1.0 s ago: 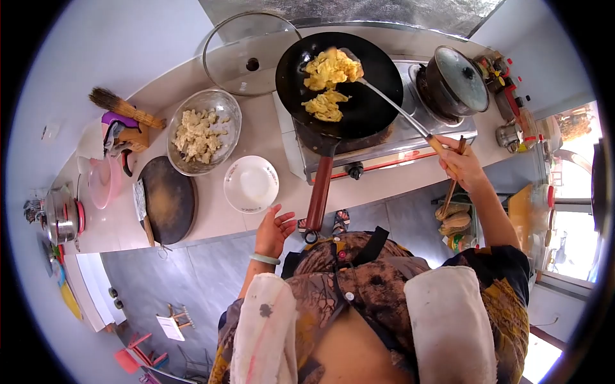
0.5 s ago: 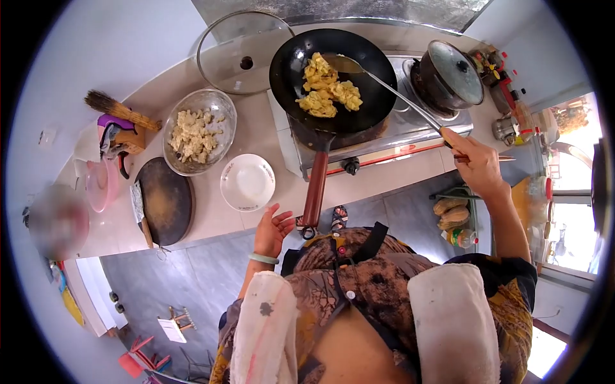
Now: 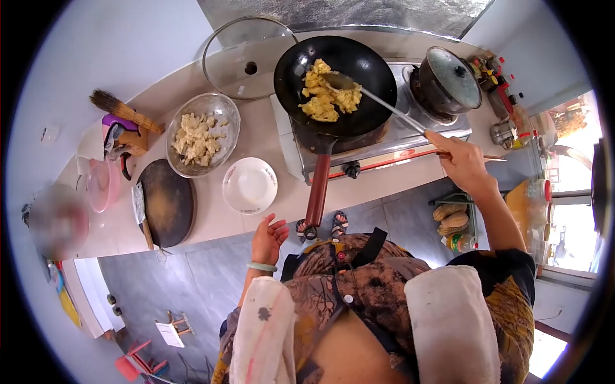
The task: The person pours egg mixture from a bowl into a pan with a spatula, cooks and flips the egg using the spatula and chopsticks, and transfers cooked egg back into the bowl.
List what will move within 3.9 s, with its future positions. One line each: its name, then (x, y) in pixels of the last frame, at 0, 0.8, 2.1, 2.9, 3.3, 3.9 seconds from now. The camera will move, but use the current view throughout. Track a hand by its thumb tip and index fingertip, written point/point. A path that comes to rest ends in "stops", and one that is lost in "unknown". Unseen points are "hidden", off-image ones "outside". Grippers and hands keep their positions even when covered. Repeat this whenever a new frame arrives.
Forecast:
metal spatula with wooden handle: (390, 108) (387, 129) stops
pair of wooden chopsticks: (468, 156) (433, 171) (357, 142) (352, 139) stops
left hand: (263, 218)/(275, 215) (251, 228)/(261, 226) (244, 234)/(252, 231) (301, 240)/(304, 240) (384, 235)/(381, 234) (471, 182)/(464, 185)
right hand: (444, 157)/(431, 131) (402, 150)/(398, 130) (352, 157)/(354, 136) (412, 243)/(415, 225) (457, 260)/(459, 253) (466, 230)/(466, 226)

